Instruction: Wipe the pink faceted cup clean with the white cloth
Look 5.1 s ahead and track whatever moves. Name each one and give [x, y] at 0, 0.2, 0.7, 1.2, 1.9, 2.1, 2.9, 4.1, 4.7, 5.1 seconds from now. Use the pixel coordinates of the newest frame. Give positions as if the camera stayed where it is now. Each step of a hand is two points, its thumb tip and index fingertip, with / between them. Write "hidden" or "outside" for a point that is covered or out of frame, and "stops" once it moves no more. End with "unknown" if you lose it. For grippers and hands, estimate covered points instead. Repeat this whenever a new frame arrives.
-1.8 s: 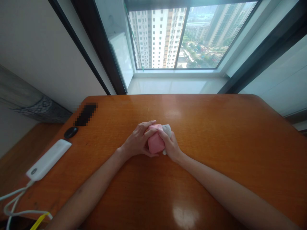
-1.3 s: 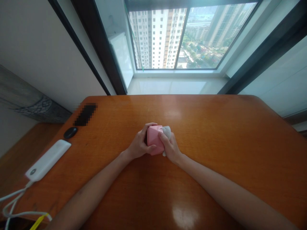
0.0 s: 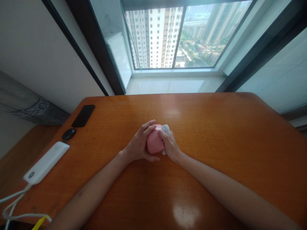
left hand: [160, 160]/[155, 126] [160, 156]/[157, 126] [157, 148]/[154, 124] [162, 156]/[157, 127] [139, 128]/[140, 118] [140, 132]/[144, 123] [146, 130]/[147, 128] stops
right hand: [157, 130]/[160, 139] [158, 129]/[160, 139] [155, 135]/[160, 144] [157, 130]/[158, 139] [156, 132]/[161, 144] [156, 132]/[160, 144] [156, 132]/[160, 144] stops

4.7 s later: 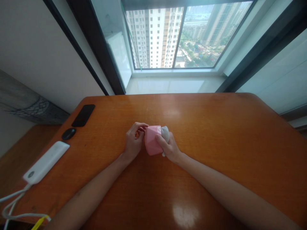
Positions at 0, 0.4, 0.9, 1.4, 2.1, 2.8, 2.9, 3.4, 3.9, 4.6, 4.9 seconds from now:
left hand: [144, 131]/[147, 128] [145, 129]/[148, 127] [149, 134]/[154, 127] [151, 133]/[154, 127] [150, 130]/[154, 130] [149, 138]/[157, 130] [150, 139]/[157, 130] [152, 137]/[159, 128] [153, 135]/[158, 128] [153, 135]/[154, 131] [152, 135]/[154, 127]
right hand: [155, 135]/[159, 145] [155, 134]/[159, 144] [156, 132]/[161, 143] [157, 131]/[160, 141] [159, 128]/[159, 139] [159, 128]/[158, 139] [159, 128]/[157, 139] [161, 126]/[160, 139] [160, 127]/[160, 139] [158, 129]/[159, 140] [158, 130]/[160, 141]

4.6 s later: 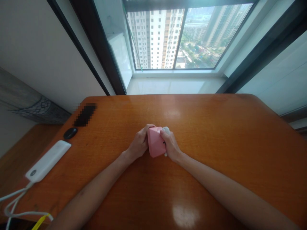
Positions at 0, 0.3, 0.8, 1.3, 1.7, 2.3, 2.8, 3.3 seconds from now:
left hand: [154, 134]/[156, 131] [153, 135]/[155, 126] [156, 141]/[160, 129] [156, 141]/[160, 129] [155, 138]/[158, 129] [155, 141]/[157, 127] [158, 143]/[161, 129] [155, 137]/[157, 129]

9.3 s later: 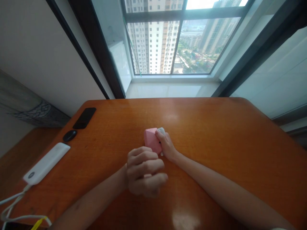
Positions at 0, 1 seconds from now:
left hand: [156, 174]/[160, 172] [157, 157]/[151, 129]

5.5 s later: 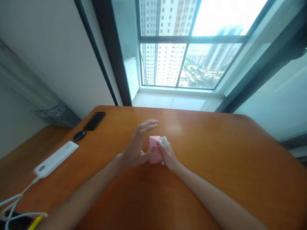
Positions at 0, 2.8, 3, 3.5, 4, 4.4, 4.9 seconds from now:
left hand: [157, 147]/[158, 127] [161, 173]/[161, 146] [158, 166]/[158, 140] [159, 157]/[155, 137] [156, 166]/[157, 141] [158, 164]/[154, 135] [157, 166]/[156, 139]

